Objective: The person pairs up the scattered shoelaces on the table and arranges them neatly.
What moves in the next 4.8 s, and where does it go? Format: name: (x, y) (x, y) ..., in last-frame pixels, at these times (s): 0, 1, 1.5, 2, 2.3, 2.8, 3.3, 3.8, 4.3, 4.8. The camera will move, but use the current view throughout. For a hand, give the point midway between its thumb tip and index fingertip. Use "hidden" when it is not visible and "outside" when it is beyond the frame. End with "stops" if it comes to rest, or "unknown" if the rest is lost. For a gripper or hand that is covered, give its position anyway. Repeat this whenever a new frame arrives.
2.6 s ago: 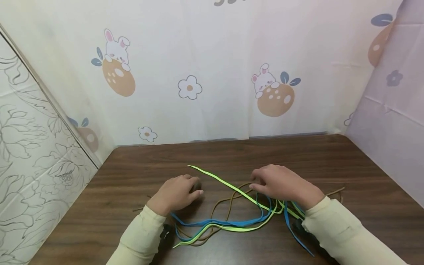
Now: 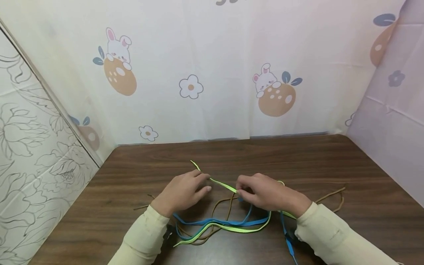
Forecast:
neon green shoelace: (233, 190) (229, 192) (229, 190) (234, 182) (238, 176) (243, 170) (246, 163) (244, 156) (240, 156) (237, 153)
left hand: (216, 184) (224, 189) (221, 195) (218, 192) (215, 191) (209, 185) (206, 178) (196, 167) (185, 162) (179, 160)
right hand: (245, 195) (239, 197) (240, 195) (245, 186) (249, 179) (255, 170) (263, 162) (273, 154) (274, 154) (281, 150)

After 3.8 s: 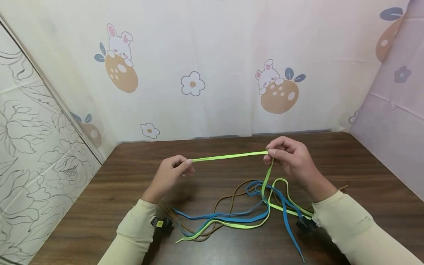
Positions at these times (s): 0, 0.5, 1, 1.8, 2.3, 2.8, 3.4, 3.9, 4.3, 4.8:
neon green shoelace: (246, 154) (242, 154) (240, 151) (239, 146) (239, 145) (239, 145) (239, 146) (238, 146) (236, 145) (235, 151)
left hand: (198, 165) (187, 159) (181, 158) (177, 157) (175, 157) (174, 157) (173, 158) (171, 158) (169, 156) (169, 154)
right hand: (276, 152) (277, 151) (284, 147) (299, 139) (305, 135) (307, 135) (311, 134) (312, 135) (311, 135) (308, 139)

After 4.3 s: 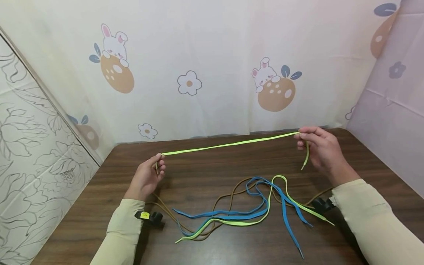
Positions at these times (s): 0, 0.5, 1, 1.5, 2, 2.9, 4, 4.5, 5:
neon green shoelace: (234, 144) (233, 149) (233, 148) (234, 151) (233, 154) (232, 158) stops
right hand: (308, 133) (305, 136) (306, 138) (312, 141) (310, 141) (305, 147) (311, 148) (312, 146) (312, 144)

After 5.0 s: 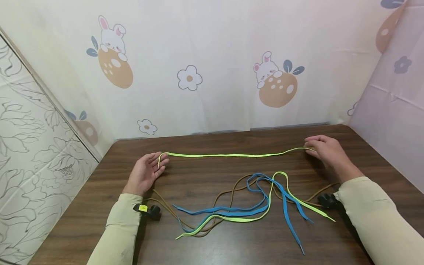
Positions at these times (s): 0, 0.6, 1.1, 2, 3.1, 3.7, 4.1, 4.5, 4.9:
left hand: (163, 153) (161, 153) (160, 153) (156, 153) (165, 154) (170, 155) (174, 155) (177, 154) (178, 154)
right hand: (313, 141) (311, 139) (310, 139) (312, 139) (310, 137) (298, 143) (288, 153) (281, 162) (280, 168)

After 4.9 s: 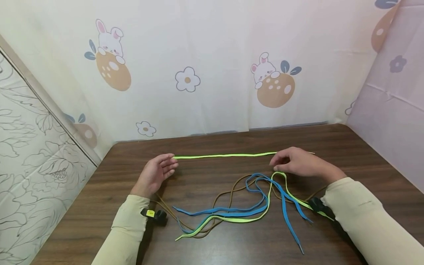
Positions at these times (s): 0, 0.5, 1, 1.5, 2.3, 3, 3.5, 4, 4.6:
neon green shoelace: (269, 205) (269, 204) (270, 204) (268, 201) (263, 192) (257, 189) (253, 186) (250, 183) (250, 182)
left hand: (177, 156) (184, 158) (187, 159) (190, 161) (191, 161) (194, 163) (200, 164) (207, 163) (222, 169)
right hand: (280, 169) (279, 175) (279, 178) (280, 174) (274, 162) (268, 161) (264, 160) stops

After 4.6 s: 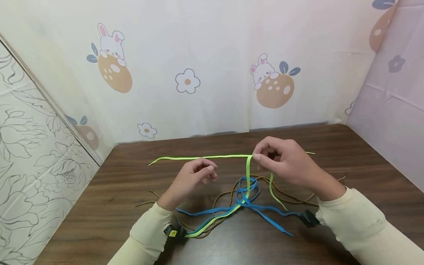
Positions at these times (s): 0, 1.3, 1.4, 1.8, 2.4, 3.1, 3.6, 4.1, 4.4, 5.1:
neon green shoelace: (248, 181) (243, 180) (243, 179) (244, 174) (258, 164) (267, 158) (266, 151) (262, 144) (259, 144) (255, 142)
left hand: (221, 169) (253, 195) (253, 195) (250, 195) (251, 202) (249, 198) (241, 187) (226, 173) (221, 170) (215, 167)
right hand: (262, 160) (256, 168) (257, 165) (263, 155) (285, 131) (308, 120) (313, 121) (313, 122) (310, 123) (307, 124)

